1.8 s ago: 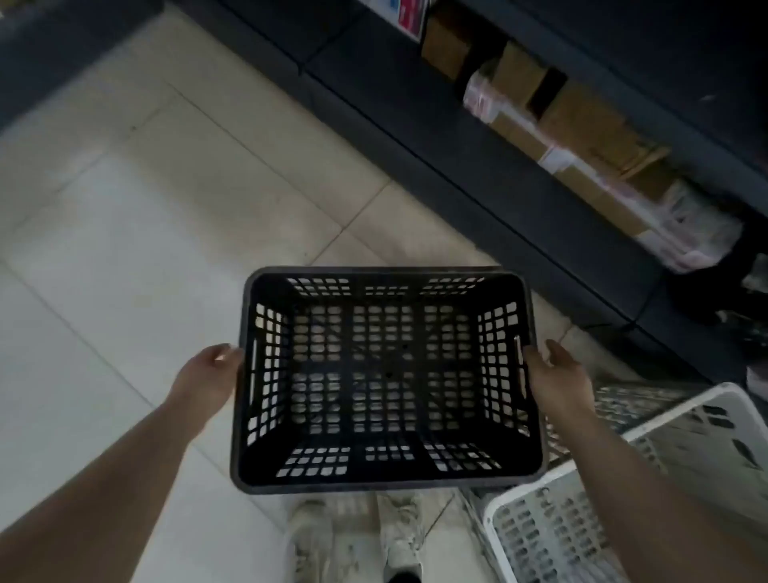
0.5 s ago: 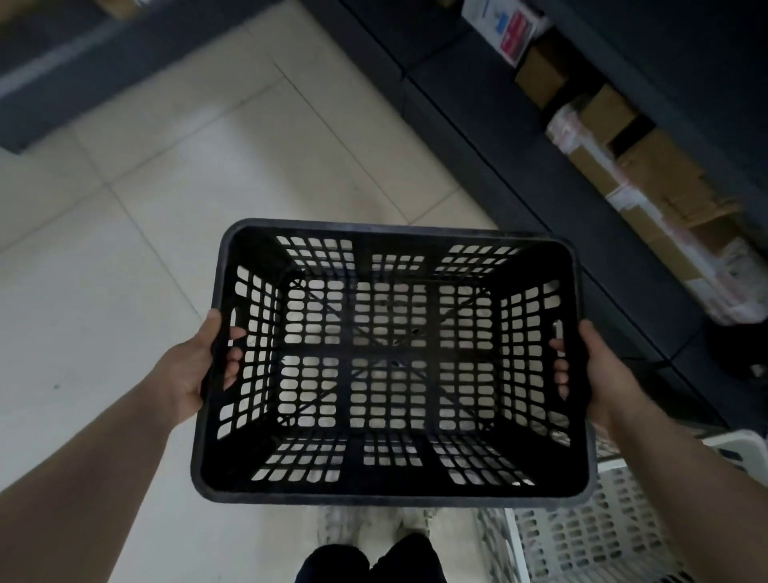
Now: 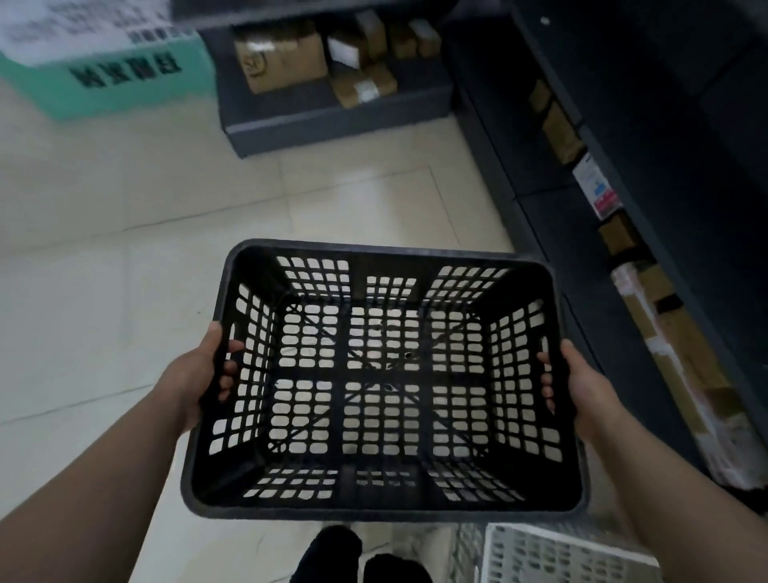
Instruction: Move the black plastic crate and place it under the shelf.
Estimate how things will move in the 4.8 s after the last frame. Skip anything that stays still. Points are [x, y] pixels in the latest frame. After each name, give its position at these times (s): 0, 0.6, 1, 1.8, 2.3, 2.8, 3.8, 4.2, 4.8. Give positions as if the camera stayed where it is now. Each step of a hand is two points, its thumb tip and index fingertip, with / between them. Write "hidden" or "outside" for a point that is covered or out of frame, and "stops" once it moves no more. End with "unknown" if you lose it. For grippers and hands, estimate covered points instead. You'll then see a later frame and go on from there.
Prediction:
black plastic crate with oval holes: [386, 382] [209, 457] outside outside hidden hidden hidden hidden outside
left hand: [217, 320]/[244, 346] outside outside unknown
right hand: [563, 342]/[535, 359] [324, 281]/[324, 314] outside unknown

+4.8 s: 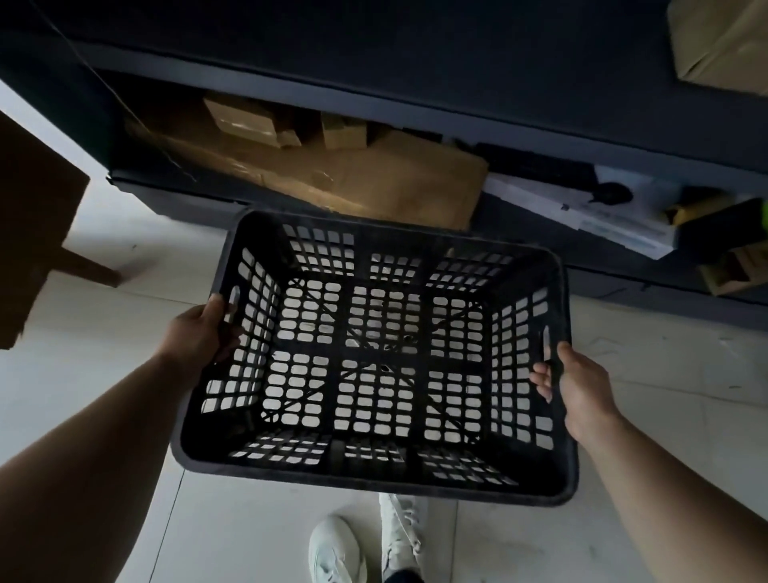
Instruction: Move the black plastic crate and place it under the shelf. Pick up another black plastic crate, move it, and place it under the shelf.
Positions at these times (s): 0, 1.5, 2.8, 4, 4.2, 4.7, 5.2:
black plastic crate with oval holes: [382, 357] [381, 333] hidden hidden hidden hidden hidden
left hand: [220, 294]/[238, 311] [283, 299]/[269, 272] unknown
right hand: [562, 343]/[546, 348] [479, 312]/[496, 294] unknown

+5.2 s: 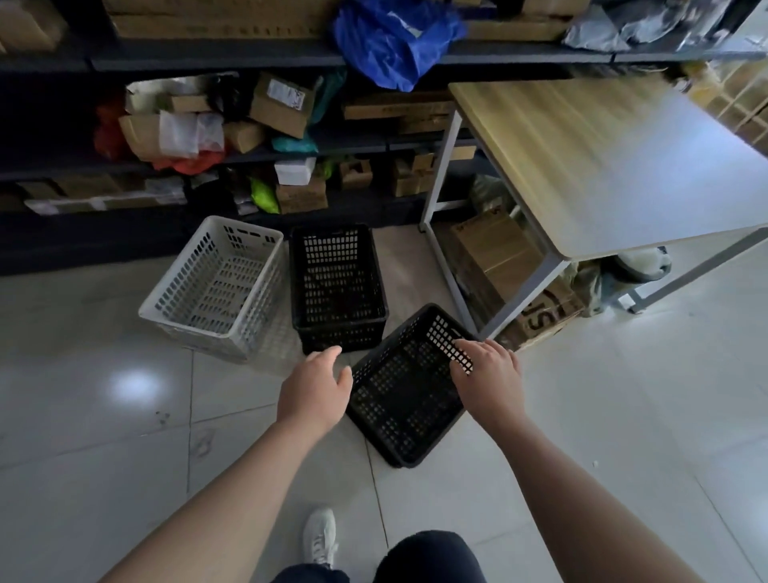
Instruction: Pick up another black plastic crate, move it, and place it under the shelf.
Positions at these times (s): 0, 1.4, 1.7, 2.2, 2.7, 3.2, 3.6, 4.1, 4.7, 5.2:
black plastic crate with square holes: [410, 385] [419, 389] [419, 392] [419, 392] [417, 401] [414, 419] [420, 486] outside outside hidden
left hand: [345, 362]/[336, 340] [379, 415]/[364, 420] [366, 414]/[370, 424] [365, 414]/[373, 419] [347, 436]/[359, 441] [348, 517]/[365, 514] outside outside unknown
right hand: [453, 358]/[456, 339] [461, 343]/[461, 327] [458, 335]/[459, 336] [455, 326]/[455, 337] [454, 322]/[455, 333] [439, 305]/[445, 320] [419, 333]/[430, 350] outside unknown

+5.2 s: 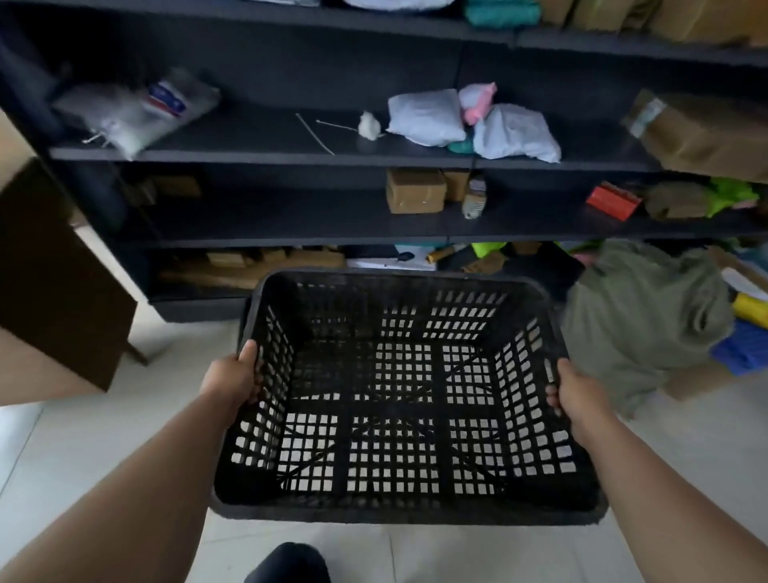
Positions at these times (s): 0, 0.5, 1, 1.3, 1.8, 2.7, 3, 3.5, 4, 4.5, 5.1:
black plastic crate with square holes: [407, 400] [304, 306] [301, 280] [303, 282] [302, 283] stops
left hand: [254, 340]/[264, 368] [180, 271]/[191, 297] [203, 258]/[208, 285] [216, 270]/[218, 290] [224, 273]/[230, 285] [224, 278]/[231, 292] [222, 282]/[229, 294] [221, 281]/[228, 294] [223, 286]/[222, 289] [239, 294]/[215, 281] [243, 300]/[214, 282]
right hand: [560, 360]/[545, 381] [425, 278]/[415, 291] [391, 257]/[387, 266] [382, 258]/[380, 267] [376, 262]/[375, 271] [375, 270]/[370, 275] [373, 270]/[368, 277] [374, 271]/[372, 279] [376, 272]/[370, 280] [368, 283]/[379, 271] [364, 294]/[378, 270]

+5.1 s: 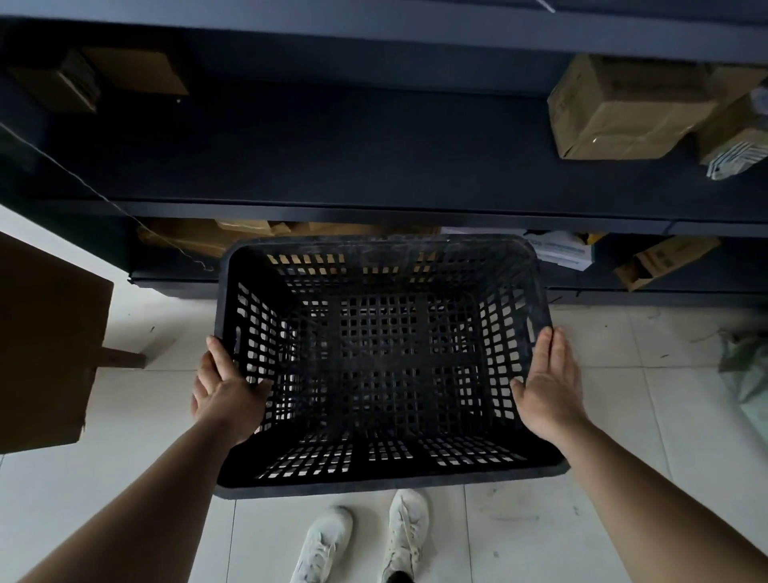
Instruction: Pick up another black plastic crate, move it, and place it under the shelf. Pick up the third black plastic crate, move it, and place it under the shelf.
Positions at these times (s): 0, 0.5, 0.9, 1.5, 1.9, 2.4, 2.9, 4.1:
black plastic crate with square holes: [384, 364] [387, 404] [387, 404] hidden hidden hidden hidden hidden
left hand: [266, 377]/[205, 337] [303, 357]/[271, 279] unknown
right hand: [514, 374]/[552, 327] [608, 407]/[640, 354] unknown

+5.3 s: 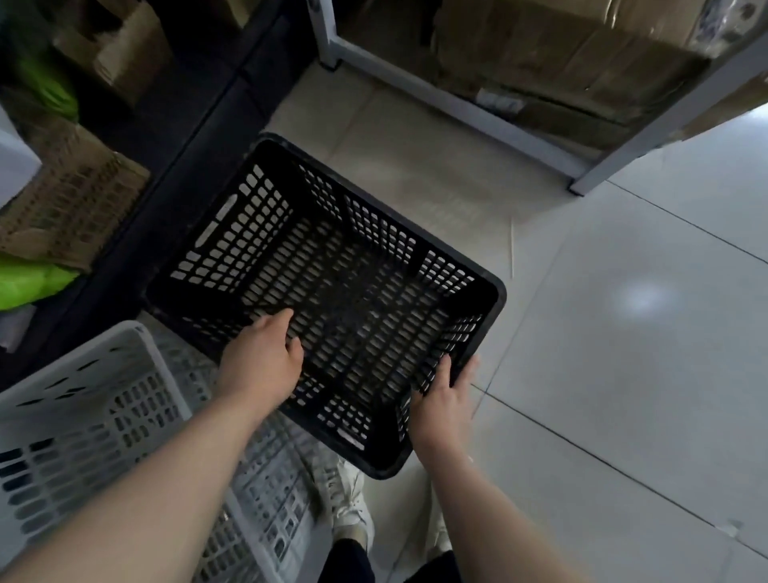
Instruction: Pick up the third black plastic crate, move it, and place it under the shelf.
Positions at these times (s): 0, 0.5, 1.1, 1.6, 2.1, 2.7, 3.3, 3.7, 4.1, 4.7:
black plastic crate with long slots: [330, 303] [366, 292] [408, 296] [410, 298] [408, 303] [497, 333] hidden hidden hidden hidden
left hand: [296, 332]/[286, 304] [306, 301]/[298, 271] [295, 274]/[262, 227] [280, 246]/[286, 243] [270, 252]/[277, 250] [180, 202]/[210, 244] unknown
right hand: [423, 386]/[446, 351] [497, 341]/[520, 294] [548, 300]/[573, 262] [550, 274]/[547, 287] [562, 280]/[558, 300] outside unknown

